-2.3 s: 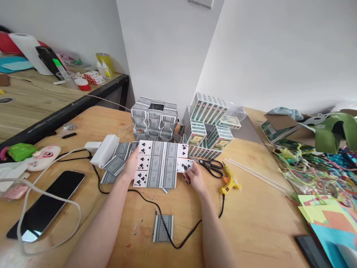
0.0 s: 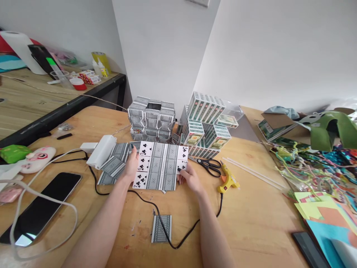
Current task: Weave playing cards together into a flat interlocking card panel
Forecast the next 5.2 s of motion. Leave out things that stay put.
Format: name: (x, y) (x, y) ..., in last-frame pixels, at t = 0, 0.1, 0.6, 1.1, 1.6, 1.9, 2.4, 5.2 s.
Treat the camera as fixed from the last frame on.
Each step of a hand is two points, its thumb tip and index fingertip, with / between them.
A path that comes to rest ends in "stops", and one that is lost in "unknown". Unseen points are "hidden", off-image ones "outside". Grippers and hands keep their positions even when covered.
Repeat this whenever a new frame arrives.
woven playing card panel: (161, 165) (161, 165) (161, 165) (164, 167) (169, 166) (172, 168) (170, 166) (159, 160)
three of clubs card: (182, 167) (182, 167) (183, 167) (185, 169) (189, 166) (192, 166) (192, 166) (178, 150)
left hand: (135, 146)/(148, 145) (135, 146)/(148, 145) (135, 146)/(150, 146) (136, 146)/(154, 149) (147, 155)/(145, 144) (149, 160)/(149, 149) (149, 160)/(154, 152) (140, 150)/(146, 146)
right hand: (179, 170)/(182, 170) (179, 170)/(181, 170) (185, 168)/(182, 172) (180, 168)/(185, 178) (184, 166)/(190, 176) (187, 166)/(192, 173) (188, 166)/(191, 171) (193, 160)/(188, 161)

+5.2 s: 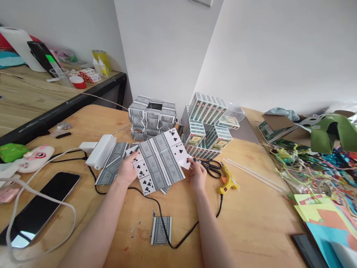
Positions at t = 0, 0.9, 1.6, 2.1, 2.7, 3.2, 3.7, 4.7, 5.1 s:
four of clubs card: (187, 162) (195, 161) (187, 162) (186, 164) (184, 167) (184, 165) (185, 163) (182, 167) (182, 168)
left hand: (140, 150)/(147, 146) (142, 152)/(141, 149) (143, 151)/(142, 151) (143, 152)/(142, 148) (143, 152)/(141, 149) (132, 144)/(142, 145) (146, 164)/(147, 155) (149, 164)/(150, 156) (149, 165)/(150, 156)
right hand: (194, 161)/(188, 161) (202, 162)/(201, 163) (193, 161)/(191, 162) (193, 162)/(190, 161) (191, 163)/(188, 160) (192, 162)/(188, 160) (193, 162)/(189, 160) (186, 166)/(186, 167) (184, 168)/(183, 169)

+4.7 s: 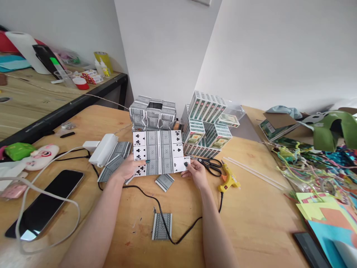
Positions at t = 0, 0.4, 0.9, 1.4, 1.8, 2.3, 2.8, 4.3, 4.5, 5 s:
woven playing card panel: (158, 153) (159, 154) (160, 154) (160, 154) (160, 153) (160, 154) (161, 154) (160, 157) (158, 161) (165, 169)
three of clubs card: (177, 150) (178, 153) (179, 152) (179, 151) (179, 151) (179, 151) (179, 152) (180, 154) (179, 161) (185, 178)
four of clubs card: (182, 165) (182, 166) (184, 166) (184, 165) (183, 165) (182, 166) (180, 166) (181, 169) (180, 177) (178, 194)
left hand: (149, 162)/(150, 154) (150, 163)/(151, 155) (151, 157)/(153, 153) (153, 161)/(153, 155) (153, 161)/(153, 154) (153, 160)/(154, 154) (153, 160)/(154, 154) (150, 164)/(152, 157) (146, 170)/(149, 162) (136, 153)/(155, 154)
right hand: (186, 164)/(186, 165) (184, 166)/(183, 167) (181, 166)/(182, 166) (183, 164)/(184, 166) (183, 165)/(183, 166) (180, 166)/(181, 171) (176, 166)/(179, 175) (183, 165)/(180, 159) (183, 167)/(179, 161) (184, 165)/(183, 165)

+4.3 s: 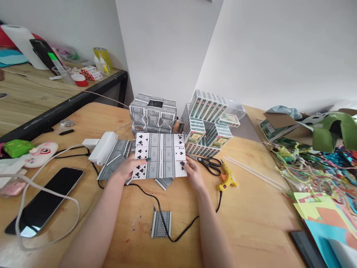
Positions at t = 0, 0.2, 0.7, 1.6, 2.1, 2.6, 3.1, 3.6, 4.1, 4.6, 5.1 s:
woven playing card panel: (160, 156) (157, 160) (165, 168) (168, 175) (172, 180) (172, 183) (178, 165) (179, 164) (170, 173) stops
three of clubs card: (180, 153) (179, 160) (184, 176) (165, 197) (169, 203) (169, 204) (173, 180) hidden hidden hidden hidden
four of clubs card: (181, 168) (179, 176) (177, 193) (182, 199) (185, 205) (185, 207) (188, 183) hidden hidden hidden hidden
left hand: (149, 162)/(151, 155) (145, 168)/(149, 161) (136, 152)/(155, 152) (159, 160)/(162, 155) (167, 168)/(169, 163) (167, 169)/(169, 164) (164, 151)/(167, 154) (166, 160)/(168, 153) (151, 175)/(164, 175) (148, 191)/(160, 183) (153, 193)/(161, 189)
right hand: (183, 164)/(180, 158) (183, 166)/(179, 160) (184, 164)/(183, 164) (188, 172)/(187, 166) (186, 172)/(185, 166) (185, 172)/(186, 168) (192, 161)/(192, 158) (193, 163)/(191, 161) (188, 187)/(179, 182) (184, 195)/(177, 188) (186, 191)/(179, 191)

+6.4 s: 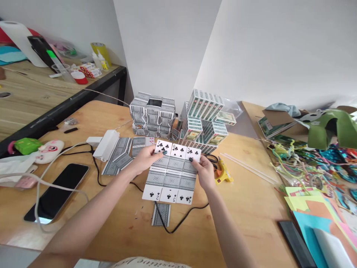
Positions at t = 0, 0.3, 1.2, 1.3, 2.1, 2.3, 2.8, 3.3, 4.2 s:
woven playing card panel: (173, 173) (171, 177) (170, 181) (169, 181) (170, 178) (171, 176) (171, 180) stops
four of clubs card: (185, 197) (183, 198) (184, 203) (183, 203) (181, 200) (183, 197) (182, 201) (180, 197) (173, 204)
left hand: (164, 155)/(166, 154) (166, 161)/(168, 159) (161, 163)/(160, 163) (161, 163)/(160, 164) (163, 161)/(163, 161) (164, 160)/(165, 159) (167, 161)/(167, 157) (163, 160)/(163, 163) (165, 157)/(160, 164)
right hand: (193, 161)/(192, 157) (187, 167)/(185, 163) (186, 170)/(186, 164) (185, 170)/(186, 165) (186, 166)/(184, 163) (193, 160)/(195, 155) (173, 156)/(166, 148) (170, 160)/(165, 155) (163, 178)/(159, 162)

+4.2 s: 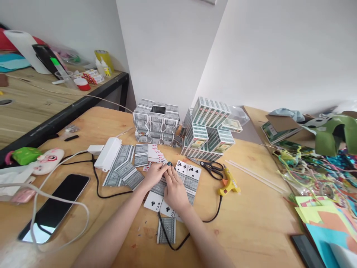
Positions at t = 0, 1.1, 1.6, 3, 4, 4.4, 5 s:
woven playing card panel: (175, 190) (171, 190) (171, 190) (172, 189) (173, 188) (172, 189) (169, 183)
three of clubs card: (167, 209) (166, 207) (167, 207) (169, 207) (169, 208) (170, 208) (168, 199)
four of clubs card: (178, 217) (181, 215) (177, 216) hidden hidden (180, 215) (183, 201)
left hand: (169, 166)/(164, 173) (168, 165)/(160, 171) (167, 165)/(161, 172) (167, 165)/(162, 173) (167, 166)/(162, 174) (166, 165)/(162, 174) (170, 169)/(175, 163)
right hand: (167, 188)/(163, 171) (184, 172)/(180, 166) (176, 175)/(174, 174) (174, 181)/(175, 168) (178, 184)/(173, 172) (177, 181)/(173, 171) (188, 173)/(186, 157)

